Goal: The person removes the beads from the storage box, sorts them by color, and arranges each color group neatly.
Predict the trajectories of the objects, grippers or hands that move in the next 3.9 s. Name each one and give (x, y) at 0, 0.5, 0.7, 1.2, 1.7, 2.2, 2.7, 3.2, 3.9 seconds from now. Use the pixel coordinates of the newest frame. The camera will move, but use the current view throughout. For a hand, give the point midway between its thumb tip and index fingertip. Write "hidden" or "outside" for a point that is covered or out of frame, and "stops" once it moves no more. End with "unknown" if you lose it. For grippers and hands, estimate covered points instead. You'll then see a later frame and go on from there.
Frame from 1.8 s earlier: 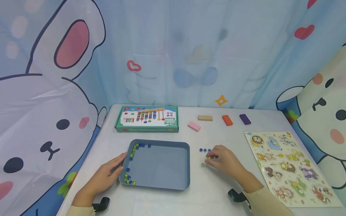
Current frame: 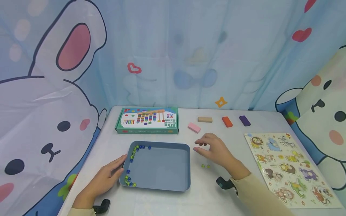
blue glass bead: (128, 172) (128, 172) (128, 172) (128, 172) (128, 173) (128, 173) (131, 169) (141, 157) (166, 143)
right hand: (199, 147) (168, 143) (157, 147) (135, 163) (133, 170) (134, 174) (137, 169) (146, 158) (171, 145)

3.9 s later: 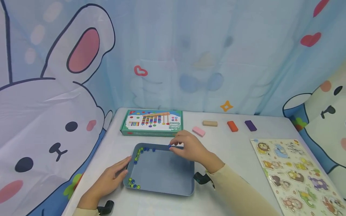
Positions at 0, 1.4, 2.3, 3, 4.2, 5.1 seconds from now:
blue glass bead: (170, 146) (219, 153) (218, 156) hidden (219, 157) (219, 157)
right hand: (175, 148) (224, 155) (225, 155) (199, 145) (142, 169) (139, 182)

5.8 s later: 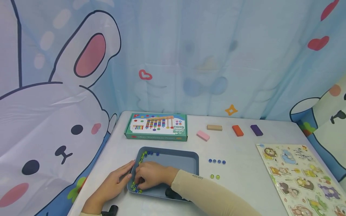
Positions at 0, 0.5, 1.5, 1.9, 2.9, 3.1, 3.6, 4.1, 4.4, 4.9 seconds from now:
blue glass bead: (137, 185) (142, 174) (177, 148) (192, 144) (227, 155) (229, 159) (229, 162) stops
right hand: (143, 186) (148, 174) (183, 149) (198, 146) (233, 157) (235, 161) (235, 164) (235, 162) (235, 155) (198, 150)

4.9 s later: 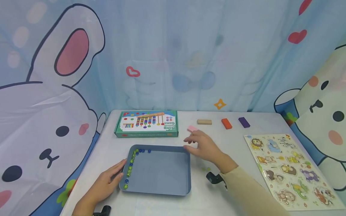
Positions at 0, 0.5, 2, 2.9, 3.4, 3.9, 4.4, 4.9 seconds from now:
blue glass bead: (131, 164) (131, 164) hidden (150, 150) (169, 145) (192, 140) (211, 141) (222, 150)
right hand: (189, 145) (157, 155) (140, 167) (155, 152) (173, 147) (195, 143) (214, 144) (226, 152)

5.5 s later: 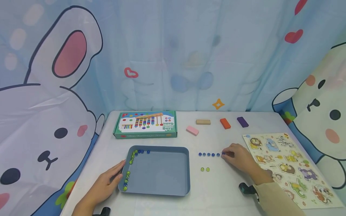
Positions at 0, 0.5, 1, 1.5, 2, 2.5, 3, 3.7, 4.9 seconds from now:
green glass bead: (128, 173) (128, 173) (128, 173) (128, 173) (128, 173) (128, 173) (128, 172) (131, 165) (174, 142)
right hand: (227, 155) (227, 146) (198, 142) (161, 150) (142, 162) (134, 168) (134, 173) (136, 165) (179, 144)

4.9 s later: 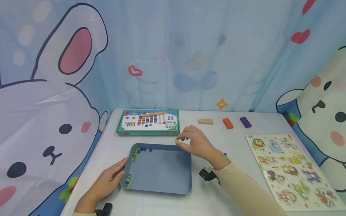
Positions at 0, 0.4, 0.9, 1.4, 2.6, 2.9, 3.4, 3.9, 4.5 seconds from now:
green glass bead: (177, 140) (196, 144) (211, 156) (216, 167) stops
right hand: (181, 143) (201, 146) (215, 158) (221, 168) (210, 152) (189, 147) (156, 154) (139, 169) (135, 178)

